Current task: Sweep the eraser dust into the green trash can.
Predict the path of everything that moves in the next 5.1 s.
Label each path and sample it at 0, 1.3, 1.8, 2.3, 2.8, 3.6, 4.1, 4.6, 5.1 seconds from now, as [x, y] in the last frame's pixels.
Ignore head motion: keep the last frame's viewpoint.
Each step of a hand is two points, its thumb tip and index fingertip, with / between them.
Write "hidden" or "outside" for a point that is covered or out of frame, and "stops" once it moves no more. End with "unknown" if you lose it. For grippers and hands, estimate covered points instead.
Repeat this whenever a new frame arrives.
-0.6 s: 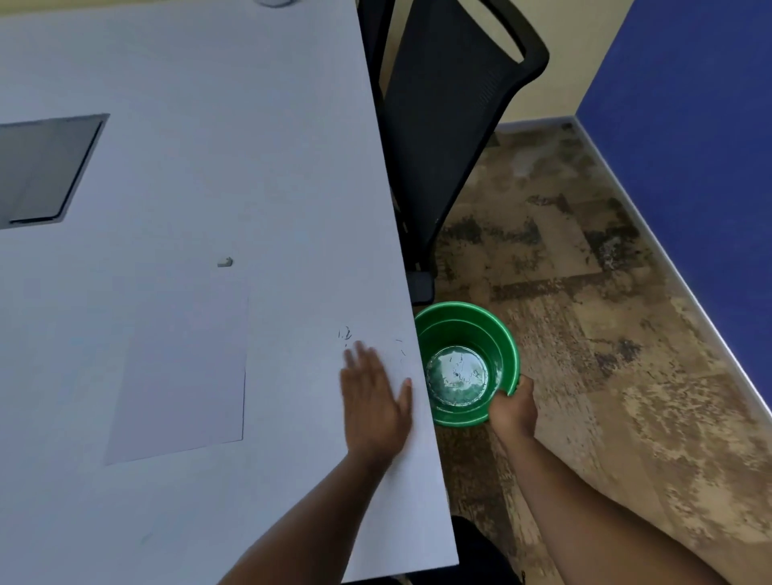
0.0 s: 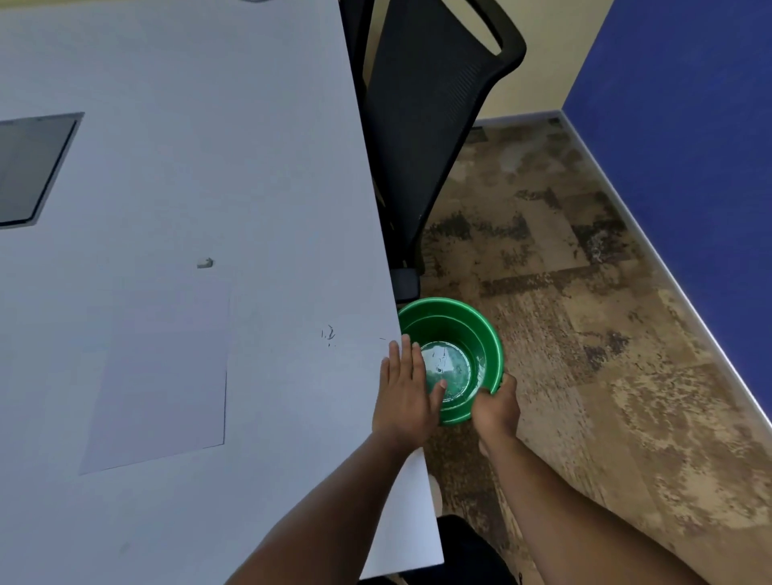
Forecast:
green plastic trash can: [446, 361] [442, 358] [443, 364] [447, 362] [454, 355] [461, 353] [455, 352] [460, 349] [459, 365]
left hand: [442, 377]/[413, 341] [394, 367]/[376, 332] [369, 364]/[328, 344] [417, 365]/[385, 330] [437, 376]/[425, 342] [442, 371]/[417, 333] [316, 329]/[272, 333] [432, 346]/[399, 316] [310, 335]/[266, 330]
right hand: [484, 392]/[492, 377] [482, 385]/[486, 371] [482, 395]/[488, 382] [488, 393]/[494, 379] [496, 383]/[502, 369] [510, 381]/[512, 366] [500, 375]/[501, 360] [507, 375]/[509, 359] [504, 389]/[505, 375]

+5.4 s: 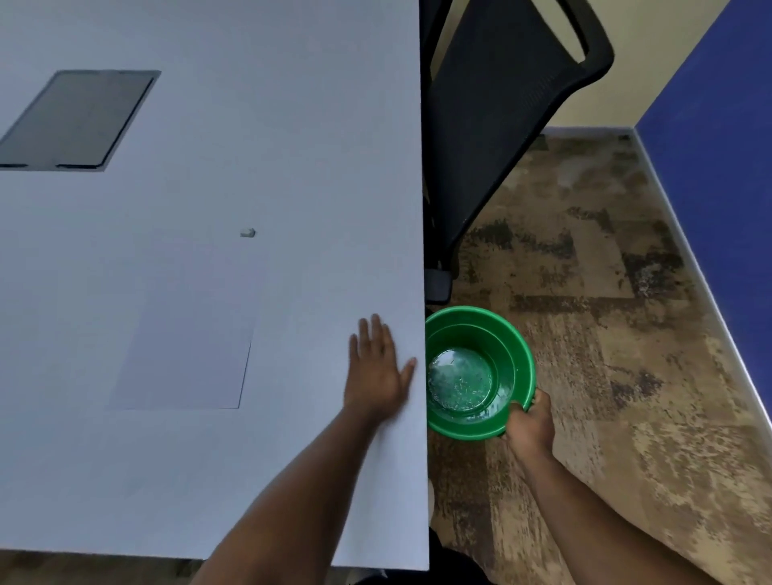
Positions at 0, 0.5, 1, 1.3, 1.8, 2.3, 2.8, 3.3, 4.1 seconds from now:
green plastic trash can: [475, 373] [480, 387] [493, 412] [525, 452] [583, 557] outside outside [481, 544] [449, 522]
left hand: [413, 356]/[381, 323] [400, 357]/[366, 327] [465, 433]/[472, 387] [473, 451]/[489, 440] [519, 557]/[509, 475] outside outside [436, 558]/[434, 539] [413, 539]/[411, 531]
right hand: [514, 407]/[519, 393] [522, 426]/[528, 413] [545, 460]/[554, 443] [582, 528]/[593, 510] outside outside outside [524, 571]/[516, 564] [479, 541]/[482, 530]

